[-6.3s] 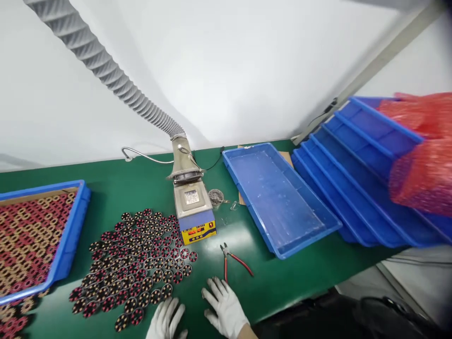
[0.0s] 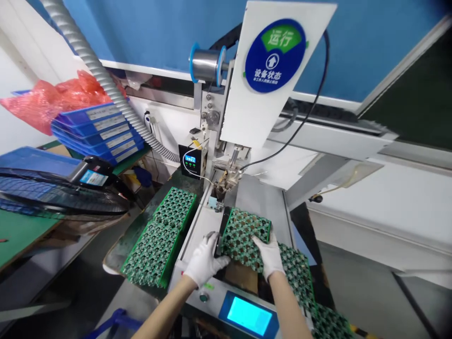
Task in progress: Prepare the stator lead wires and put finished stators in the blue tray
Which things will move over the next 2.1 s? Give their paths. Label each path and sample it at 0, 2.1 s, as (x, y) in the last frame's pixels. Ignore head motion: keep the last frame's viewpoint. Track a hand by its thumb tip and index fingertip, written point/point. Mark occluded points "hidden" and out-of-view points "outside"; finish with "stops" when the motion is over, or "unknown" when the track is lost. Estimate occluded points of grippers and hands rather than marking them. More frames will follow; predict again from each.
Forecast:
left hand: (227, 257)/(218, 232) (206, 300)/(204, 303)
right hand: (251, 234)/(263, 223) (236, 236)/(237, 221)

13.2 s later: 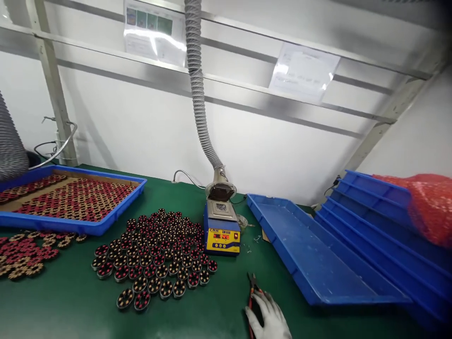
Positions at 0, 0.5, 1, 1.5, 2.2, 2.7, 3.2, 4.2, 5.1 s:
round black stator with red windings: (212, 266) (212, 266) (221, 246) (232, 219) (234, 223) (236, 226) (233, 217) (224, 219) (229, 217)
right hand: (249, 307)/(252, 293) (229, 282)/(221, 269) unknown

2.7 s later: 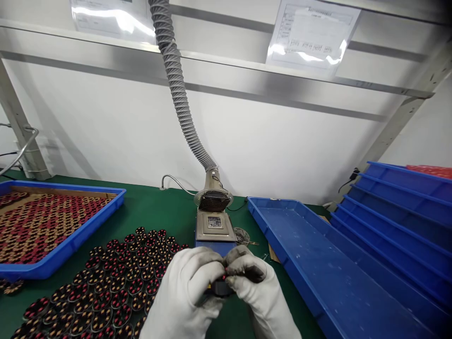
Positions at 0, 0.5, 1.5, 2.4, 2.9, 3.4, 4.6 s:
round black stator with red windings: (222, 284) (216, 267) (202, 270) (209, 265) (206, 274) (207, 278) (215, 274)
left hand: (214, 285)/(225, 268) (206, 275)/(214, 257) (183, 259)/(192, 252) (188, 272)/(195, 249) (177, 260)/(185, 252) (171, 260)/(176, 254) (203, 267)/(203, 254)
right hand: (225, 282)/(229, 272) (220, 269)/(216, 246) (209, 271)/(203, 254) (221, 264)/(207, 256) (217, 273)/(204, 261) (219, 283)/(209, 260) (210, 282)/(220, 281)

